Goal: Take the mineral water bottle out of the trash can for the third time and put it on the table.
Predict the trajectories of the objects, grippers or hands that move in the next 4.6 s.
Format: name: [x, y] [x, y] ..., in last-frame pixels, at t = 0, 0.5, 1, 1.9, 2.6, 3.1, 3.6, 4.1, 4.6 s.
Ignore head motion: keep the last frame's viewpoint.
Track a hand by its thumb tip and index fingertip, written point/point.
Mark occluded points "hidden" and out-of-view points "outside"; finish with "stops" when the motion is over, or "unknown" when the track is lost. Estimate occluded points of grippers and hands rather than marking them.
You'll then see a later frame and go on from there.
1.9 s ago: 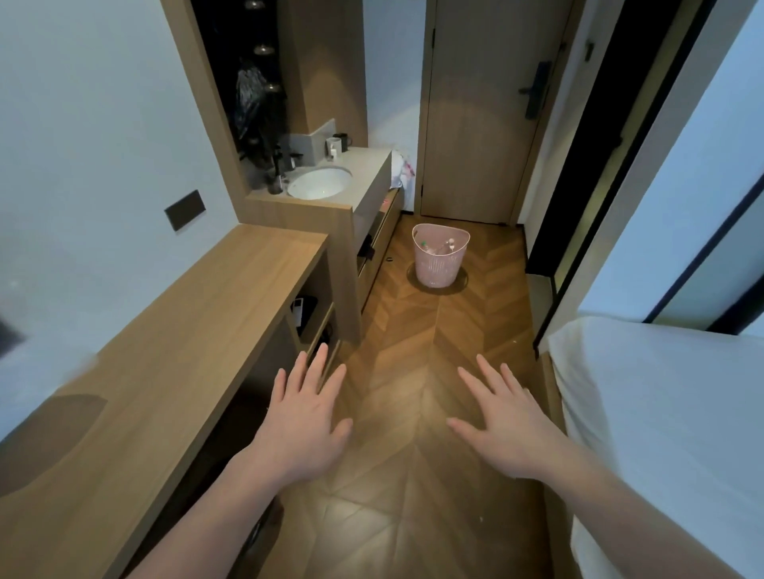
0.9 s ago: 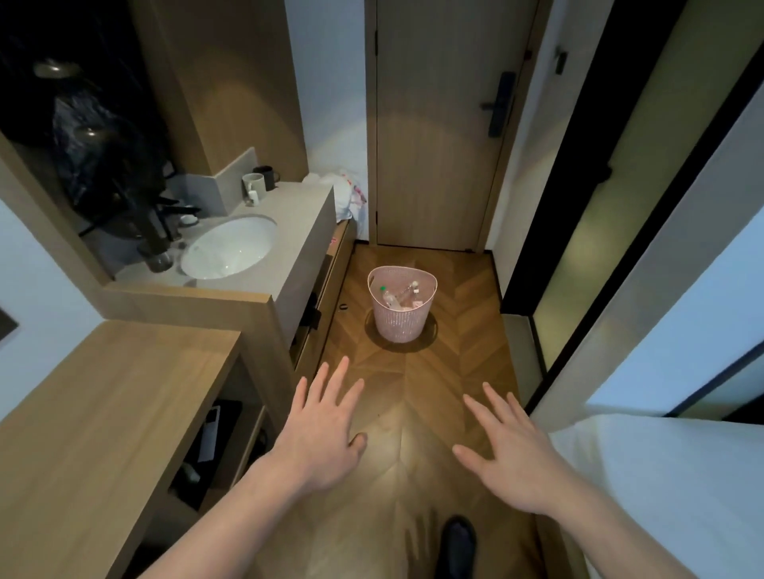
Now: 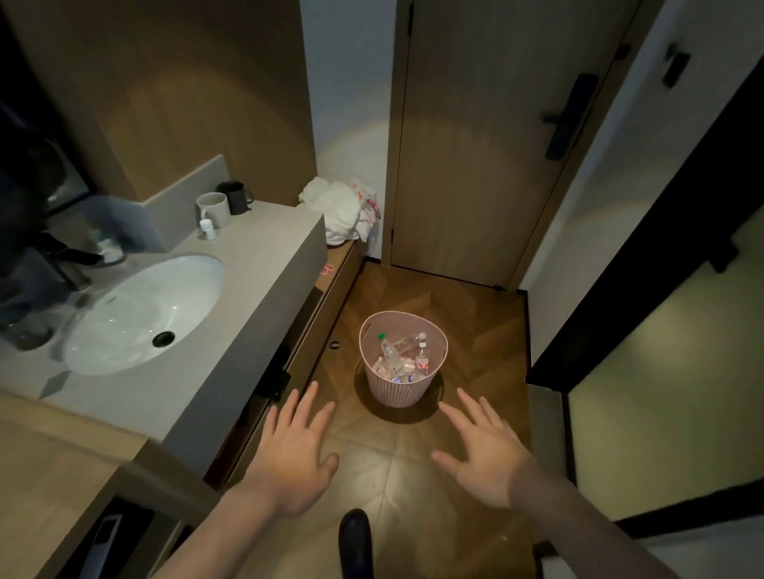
clear water bottle with green cap: [389, 352] [389, 352] [389, 352] [389, 352] [387, 347] [387, 350] [388, 324] [383, 279] [372, 329]
clear ribbed water bottle with white cap: [408, 343] [408, 343] [408, 343] [408, 343] [404, 349] [406, 346] [418, 323] [421, 262] [383, 285]
left hand: [342, 444]/[335, 388] [384, 329]/[386, 299] [401, 291]/[396, 271] [387, 337]/[383, 328] [392, 343]/[384, 332] [386, 342]/[382, 335] [389, 317]/[385, 314] [383, 266]/[376, 263] [365, 306]/[357, 306]
right hand: [431, 443]/[440, 391] [446, 334]/[456, 312] [449, 291]/[448, 276] [413, 339]/[415, 328] [417, 354]/[418, 348] [412, 349]/[417, 347] [419, 317]/[422, 318] [423, 254]/[417, 255] [376, 271]/[362, 277]

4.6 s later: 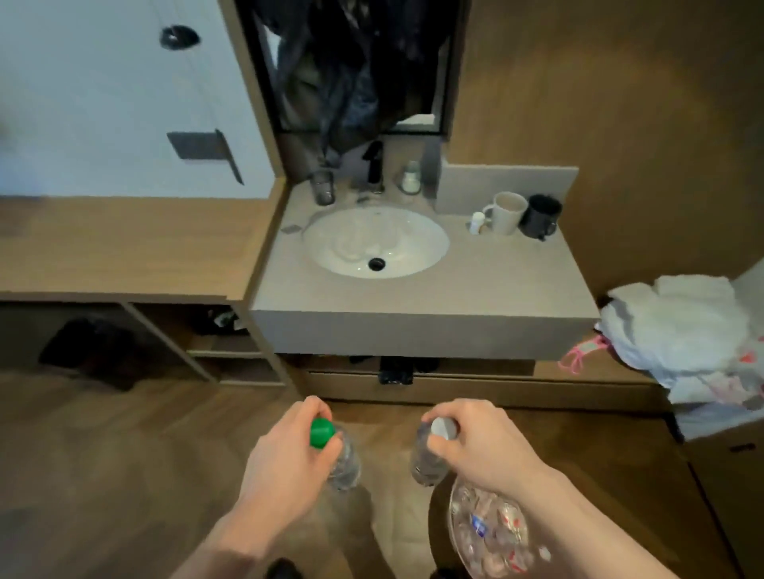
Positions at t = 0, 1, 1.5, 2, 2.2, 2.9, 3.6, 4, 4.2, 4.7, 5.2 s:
clear water bottle with green cap: [338, 457] outside outside outside outside outside outside outside outside outside outside
clear ribbed water bottle with white cap: [432, 454] outside outside outside outside outside outside outside outside outside outside
left hand: [339, 434]/[328, 422] outside outside outside outside outside outside outside outside outside outside
right hand: [423, 433]/[419, 415] outside outside outside outside outside outside outside outside outside outside

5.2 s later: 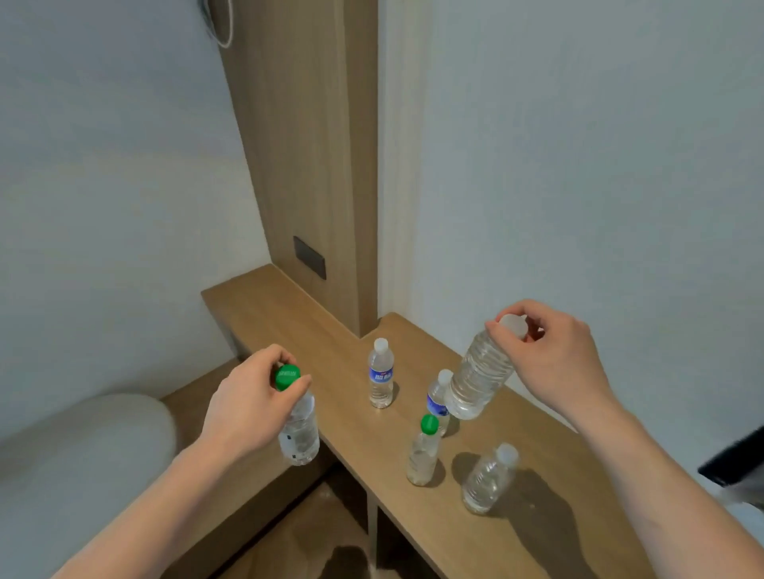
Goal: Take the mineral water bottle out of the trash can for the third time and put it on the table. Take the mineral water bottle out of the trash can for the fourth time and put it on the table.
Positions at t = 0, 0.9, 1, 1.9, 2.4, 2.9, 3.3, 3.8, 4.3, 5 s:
clear water bottle with green cap: [297, 423] [332, 342] [333, 338] [328, 304] hidden hidden hidden hidden hidden hidden
clear ribbed water bottle with white cap: [483, 370] [429, 351] [422, 350] [412, 354] [412, 354] hidden hidden hidden hidden hidden
left hand: [310, 375]/[294, 375] [337, 327]/[335, 320] [339, 327]/[338, 320] [343, 304]/[352, 293] [468, 525]/[527, 494] outside unknown
right hand: [490, 324]/[500, 335] [426, 320]/[429, 321] [419, 321]/[423, 322] [407, 333]/[424, 317] outside unknown

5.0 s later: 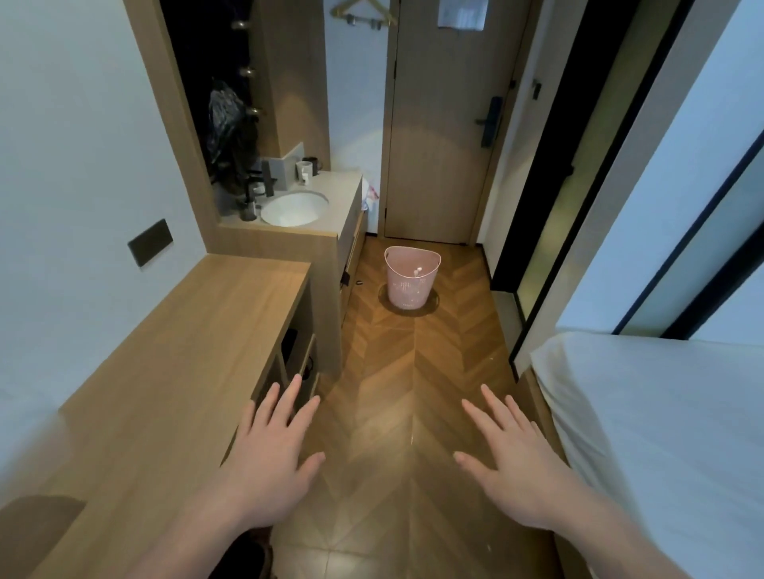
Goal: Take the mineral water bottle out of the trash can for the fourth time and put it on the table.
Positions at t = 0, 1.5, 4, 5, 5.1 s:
water bottle with white and green cap: hidden hidden [398, 284] [407, 243] [408, 229]
clear ribbed water bottle with white cap: hidden hidden [412, 289] [418, 248] [419, 231]
left hand: [328, 439]/[319, 382] [410, 221]/[406, 209] [408, 287]/[405, 290] [407, 239]/[406, 238] [408, 224]/[406, 224]
right hand: [453, 444]/[461, 391] [455, 218]/[459, 208] [421, 289]/[420, 288] [422, 247]/[422, 247] [422, 230]/[424, 230]

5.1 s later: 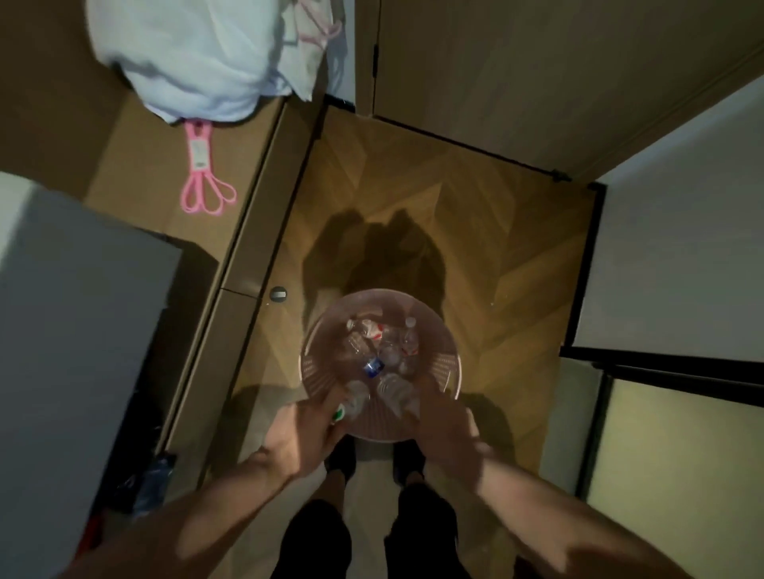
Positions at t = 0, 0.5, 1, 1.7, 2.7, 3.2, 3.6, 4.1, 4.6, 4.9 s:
water bottle with white and green cap: [352, 400] outside hidden hidden hidden hidden hidden hidden hidden hidden
clear ribbed water bottle with white cap: [399, 395] [399, 498] outside hidden hidden hidden hidden hidden hidden hidden
left hand: [345, 415]/[344, 388] outside unknown
right hand: [408, 407]/[421, 372] [420, 493]/[432, 448] unknown

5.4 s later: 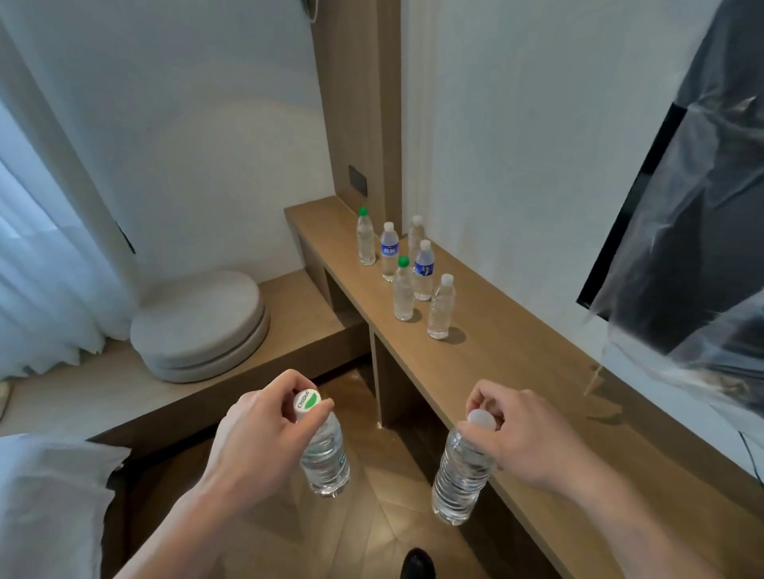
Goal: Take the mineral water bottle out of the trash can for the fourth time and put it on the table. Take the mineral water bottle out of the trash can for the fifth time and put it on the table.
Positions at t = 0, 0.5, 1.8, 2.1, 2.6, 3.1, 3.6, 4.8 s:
water bottle with white and green cap: [321, 449] [348, 303] [386, 240] [385, 237] [383, 203] hidden hidden hidden
clear ribbed water bottle with white cap: [464, 470] [473, 319] [454, 273] [450, 271] [453, 275] [453, 275] hidden hidden
left hand: [333, 401]/[315, 404] [347, 277]/[336, 278] [391, 243]/[386, 239] [387, 243]/[388, 234] [419, 227]/[434, 217] [417, 395]/[471, 388] outside unknown
right hand: [456, 423]/[475, 424] [470, 285]/[482, 289] [456, 254]/[463, 259] [450, 251]/[461, 259] [459, 264]/[485, 258] [424, 483]/[490, 505] outside unknown

